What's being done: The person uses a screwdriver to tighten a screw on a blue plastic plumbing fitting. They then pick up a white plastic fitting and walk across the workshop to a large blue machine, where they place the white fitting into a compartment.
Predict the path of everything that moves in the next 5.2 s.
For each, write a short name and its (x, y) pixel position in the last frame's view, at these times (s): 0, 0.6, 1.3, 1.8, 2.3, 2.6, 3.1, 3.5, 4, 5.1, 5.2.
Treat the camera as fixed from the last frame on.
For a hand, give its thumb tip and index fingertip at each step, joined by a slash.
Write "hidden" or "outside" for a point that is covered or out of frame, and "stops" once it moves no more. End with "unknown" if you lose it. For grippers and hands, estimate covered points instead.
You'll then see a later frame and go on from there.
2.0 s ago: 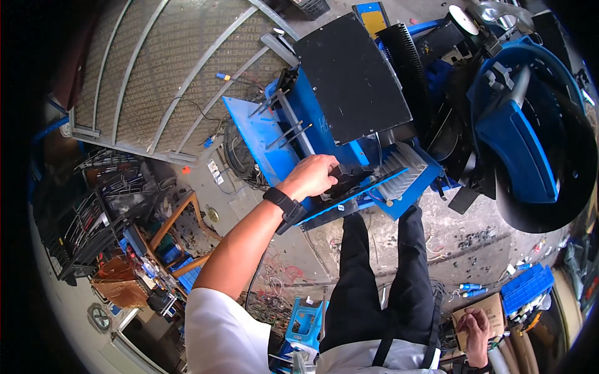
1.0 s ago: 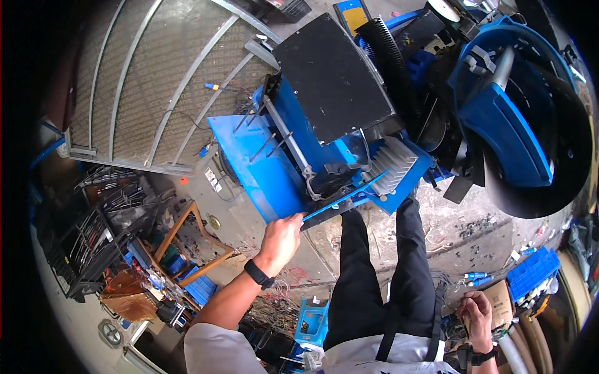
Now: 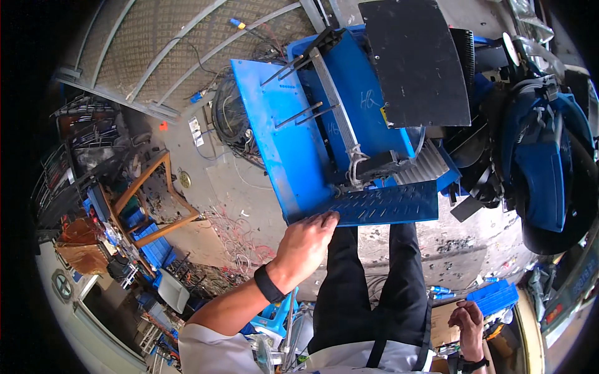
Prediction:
blue metal machine frame with black box: (342, 122) (349, 117) (359, 117) stops
finned aluminum heat sink: (423, 165) (423, 165) (423, 165) (423, 165) (423, 165) (423, 165) (423, 165) (424, 168) (418, 187) (426, 184) (426, 181)
left hand: (321, 232)/(335, 215) (359, 216)/(362, 207) (430, 124)/(425, 91) (433, 140)/(427, 109) (408, 261)/(422, 252) (391, 262)/(392, 253) (394, 187)/(391, 188) (399, 184)/(396, 186) (394, 206)/(392, 209) (402, 203)/(400, 206) (402, 200)/(400, 205)
right hand: (463, 309)/(461, 307) (466, 310)/(463, 308) (480, 307)/(476, 305) (480, 307)/(476, 306) (467, 303)/(462, 303) (459, 304)/(453, 304) (464, 309)/(458, 309) (474, 301)/(470, 301) stops

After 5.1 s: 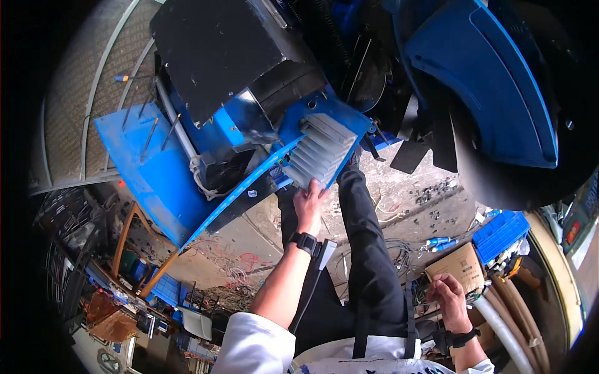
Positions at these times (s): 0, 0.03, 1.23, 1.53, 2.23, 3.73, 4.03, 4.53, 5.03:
finned aluminum heat sink: (319, 152) (317, 149) (309, 139) stops
left hand: (314, 181)/(317, 184) (312, 177)/(316, 182) (318, 190)/(321, 188) (317, 190)/(321, 186) (311, 203)/(317, 200) (359, 312)/(358, 306) (384, 313)/(381, 307) (417, 314)/(415, 309) (492, 305)/(486, 299)
right hand: (439, 281)/(435, 280) (439, 281)/(435, 280) (446, 278)/(442, 277) (446, 277)/(441, 276) (455, 280)/(448, 279) (556, 211)/(551, 212) (565, 196)/(560, 195) (568, 168)/(563, 163) (557, 104)/(555, 88)

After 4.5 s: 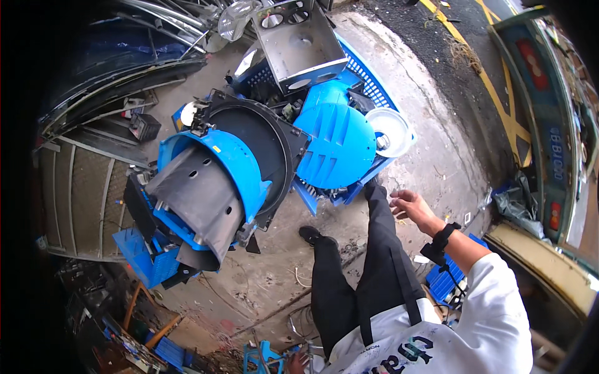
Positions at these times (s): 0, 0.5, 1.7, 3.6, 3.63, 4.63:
left hand: (295, 351)/(299, 348) (361, 349)/(360, 343) (372, 328)/(365, 324) (335, 342)/(337, 336) (332, 344)/(334, 338) outside/(252, 372)
right hand: (394, 199)/(390, 196) (363, 138)/(367, 117) (373, 134)/(373, 116) (160, 304)/(163, 298) (157, 303)/(160, 297) (165, 318)/(170, 314)

